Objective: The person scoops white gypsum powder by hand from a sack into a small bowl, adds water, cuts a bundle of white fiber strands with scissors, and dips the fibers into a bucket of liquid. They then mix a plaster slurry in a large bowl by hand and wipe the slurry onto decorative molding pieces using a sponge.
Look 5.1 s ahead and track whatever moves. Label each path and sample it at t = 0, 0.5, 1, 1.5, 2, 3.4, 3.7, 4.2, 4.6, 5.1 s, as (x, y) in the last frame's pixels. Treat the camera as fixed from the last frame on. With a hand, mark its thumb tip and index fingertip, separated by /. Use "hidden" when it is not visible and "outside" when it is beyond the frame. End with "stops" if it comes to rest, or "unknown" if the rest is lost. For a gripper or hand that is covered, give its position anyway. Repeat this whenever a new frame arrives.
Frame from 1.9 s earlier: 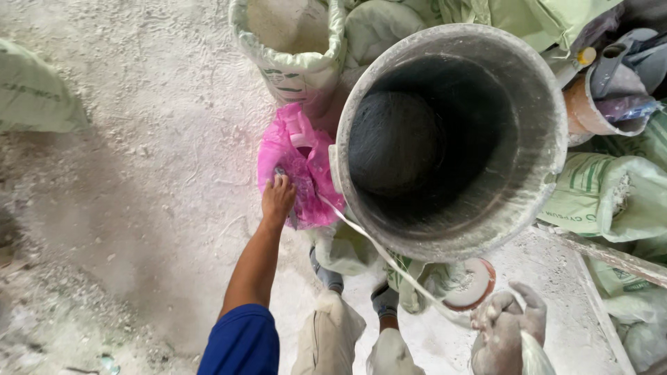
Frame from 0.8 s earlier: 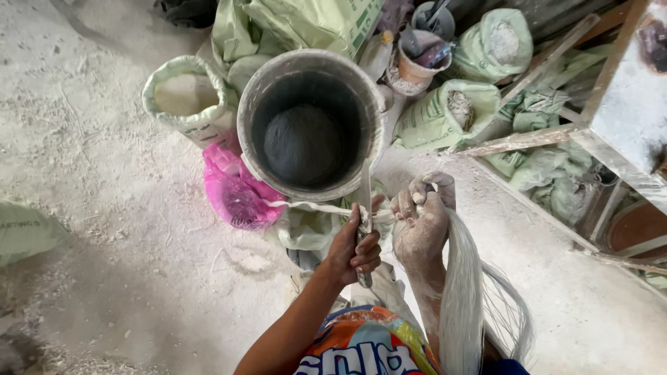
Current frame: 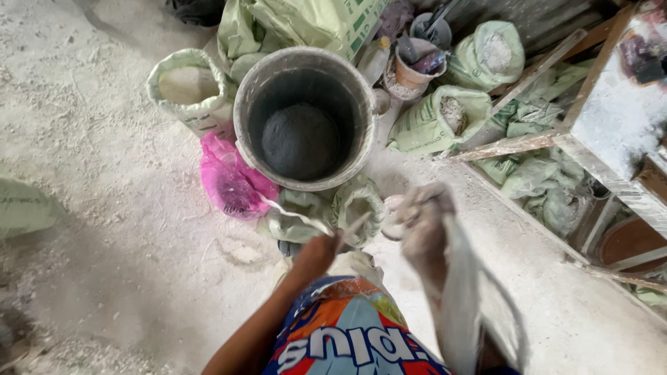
metal knife: (347, 233) (292, 130) (342, 186) (364, 275) (356, 232) hidden (341, 154) (350, 157) (365, 169) hidden
bundle of white fibers: (459, 266) (463, 268) (437, 259) (406, 259) (361, 206) (359, 165) (369, 169) (401, 175) (400, 186) (414, 211)
long white fiber strand: (297, 217) (262, 96) (241, 117) stops
left hand: (335, 242)/(336, 238) (293, 135)/(264, 104) (337, 211)/(349, 200) (401, 241)/(399, 241) (365, 205)/(377, 215) (367, 164)/(358, 153) (363, 158)/(354, 148) (334, 183)/(340, 157) (354, 177)/(356, 168) (374, 179)/(372, 171)
right hand: (424, 193)/(419, 203) (431, 207)/(427, 203) (411, 196)/(410, 183) (367, 215)/(355, 193) (414, 146)/(431, 118) (345, 183)/(349, 158) (362, 166)/(360, 157) (388, 162)/(387, 170) (388, 183)/(392, 172) (410, 214)/(412, 207)

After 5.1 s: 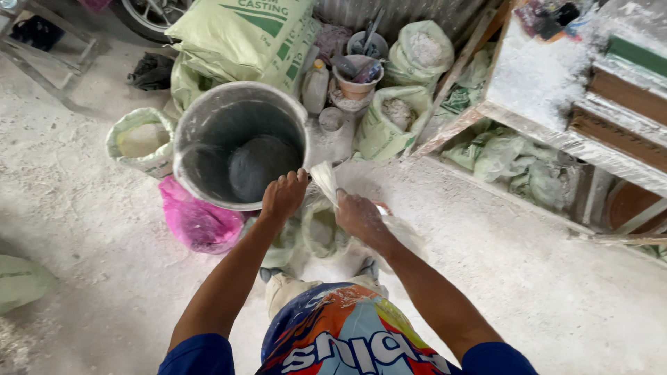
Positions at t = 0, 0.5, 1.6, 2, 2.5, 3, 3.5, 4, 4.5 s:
metal knife: hidden hidden (390, 218) (344, 217) (376, 251) (371, 216) (335, 226) (296, 236) (253, 248)
bundle of white fibers: (344, 203) (392, 198) (528, 126) (513, 133) (524, 125) (405, 166) (355, 213) (329, 182) (371, 157)
left hand: (303, 182)/(299, 175) (317, 161)/(312, 165) (392, 230)/(382, 234) (346, 240)/(344, 241) (377, 263)/(362, 267) (381, 215)/(375, 215) (352, 208)/(348, 203) (288, 208)/(281, 200) (248, 249)/(266, 247)
right hand: (339, 206)/(342, 200) (403, 205)/(404, 195) (540, 117)/(523, 128) (498, 131)/(495, 125) (526, 122)/(519, 132) (423, 190)/(408, 182) (384, 232)/(366, 199) (354, 197)/(350, 162) (344, 155)/(350, 154)

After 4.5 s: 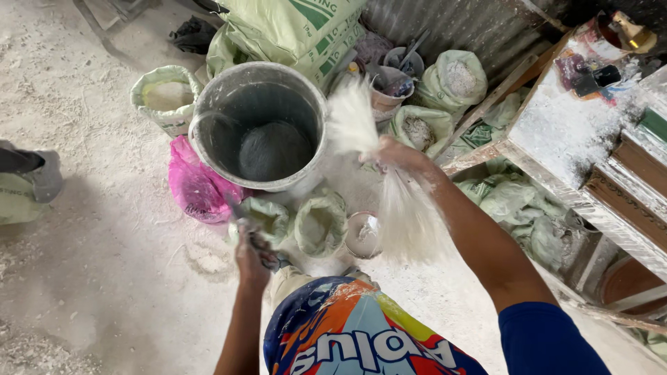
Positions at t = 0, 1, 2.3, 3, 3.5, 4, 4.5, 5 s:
metal knife: (246, 225) hidden (394, 152) (350, 125) (326, 126) (301, 195) (207, 207) hidden
bundle of white fibers: (384, 167) (319, 185) (382, 168) (382, 184) (383, 195) (399, 184) (313, 136) (300, 143)
left hand: (241, 225)/(259, 228) (346, 177)/(356, 152) (366, 157)/(400, 139) (348, 131)/(354, 101) (322, 124)/(306, 112) (311, 193)/(294, 187) (214, 209)/(207, 212) (216, 201)/(201, 207)
right hand: (358, 157)/(364, 159) (359, 184)/(331, 156) (365, 180)/(375, 151) (365, 184)/(361, 180) (380, 202)/(377, 204) (388, 189)/(385, 188) (305, 138)/(305, 133) (303, 145)/(305, 146)

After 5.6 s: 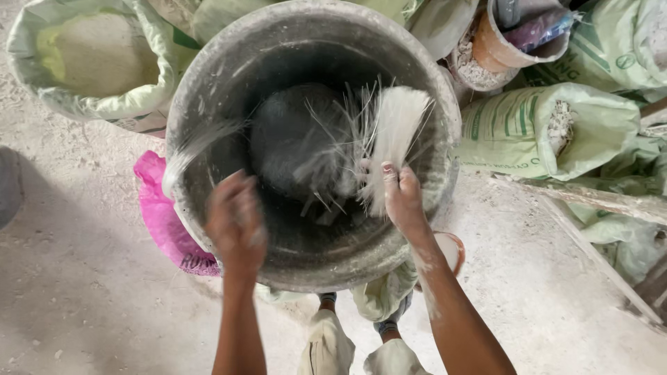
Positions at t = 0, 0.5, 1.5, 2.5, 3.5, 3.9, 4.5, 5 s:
bundle of white fibers: (386, 146) (345, 160) (302, 144) (324, 122) (349, 121) (332, 119) (322, 129) (316, 124)
left hand: (246, 199)/(241, 186) (328, 162)/(325, 175) (304, 124)/(276, 129) (301, 140)/(309, 132) (302, 185)/(321, 155) (314, 189)/(302, 169) (318, 213)/(310, 185) (302, 192)/(312, 175)
right hand: (387, 169)/(376, 169) (376, 173)/(378, 180) (415, 211)/(409, 212) (403, 177)/(408, 153) (476, 118)/(427, 95) (466, 115)/(422, 99) (397, 175)/(381, 132) (356, 175)/(371, 191)

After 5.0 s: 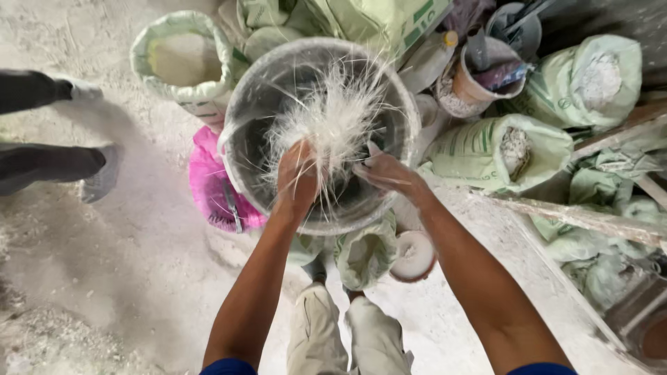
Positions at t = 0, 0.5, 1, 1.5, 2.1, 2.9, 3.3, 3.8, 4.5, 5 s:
bundle of white fibers: (325, 123) (330, 128) (324, 137) (300, 131) (321, 148) stops
orange bowl of plaster slurry: (411, 255) (411, 255) (411, 255) (411, 255) (411, 255) (416, 260) (464, 313) (633, 352) outside outside
left hand: (310, 152)/(317, 144) (309, 145)/(319, 137) (337, 142)/(333, 128) (314, 127)/(318, 113) (396, 262)/(396, 259) (399, 266)/(396, 274) (430, 308)/(426, 318) (575, 333)/(565, 339) outside outside/(661, 175)
right hand: (346, 154)/(356, 168) (369, 158)/(373, 141) (381, 170)/(382, 152) (390, 182)/(391, 161) (483, 246)/(483, 234) (436, 242)/(437, 243) (499, 306)/(502, 311) outside outside outside

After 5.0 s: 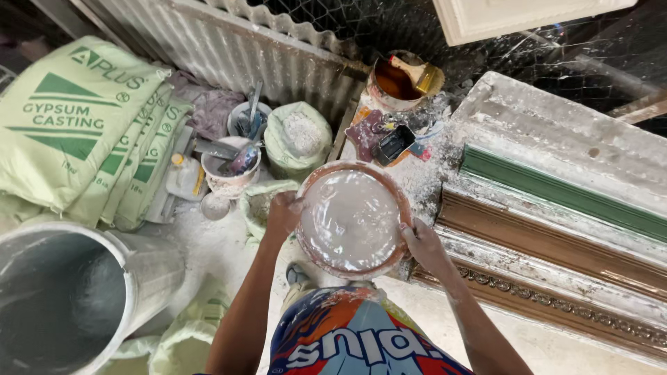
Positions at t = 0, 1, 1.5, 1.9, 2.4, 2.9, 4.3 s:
orange bowl of plaster slurry: (352, 220) (350, 218) (349, 219) (352, 218) (352, 218) (353, 217) (339, 212)
left hand: (306, 201)/(299, 205) (294, 203)/(284, 195) (291, 205)/(285, 196) (291, 205)/(286, 195) (292, 204)/(288, 194) (295, 204)/(290, 194) (274, 229)/(266, 222)
right hand: (403, 226)/(402, 231) (342, 188)/(336, 190) (347, 183)/(337, 186) (354, 188)/(343, 191) (334, 212)/(330, 208) (327, 219)/(323, 220) (328, 201)/(318, 207)

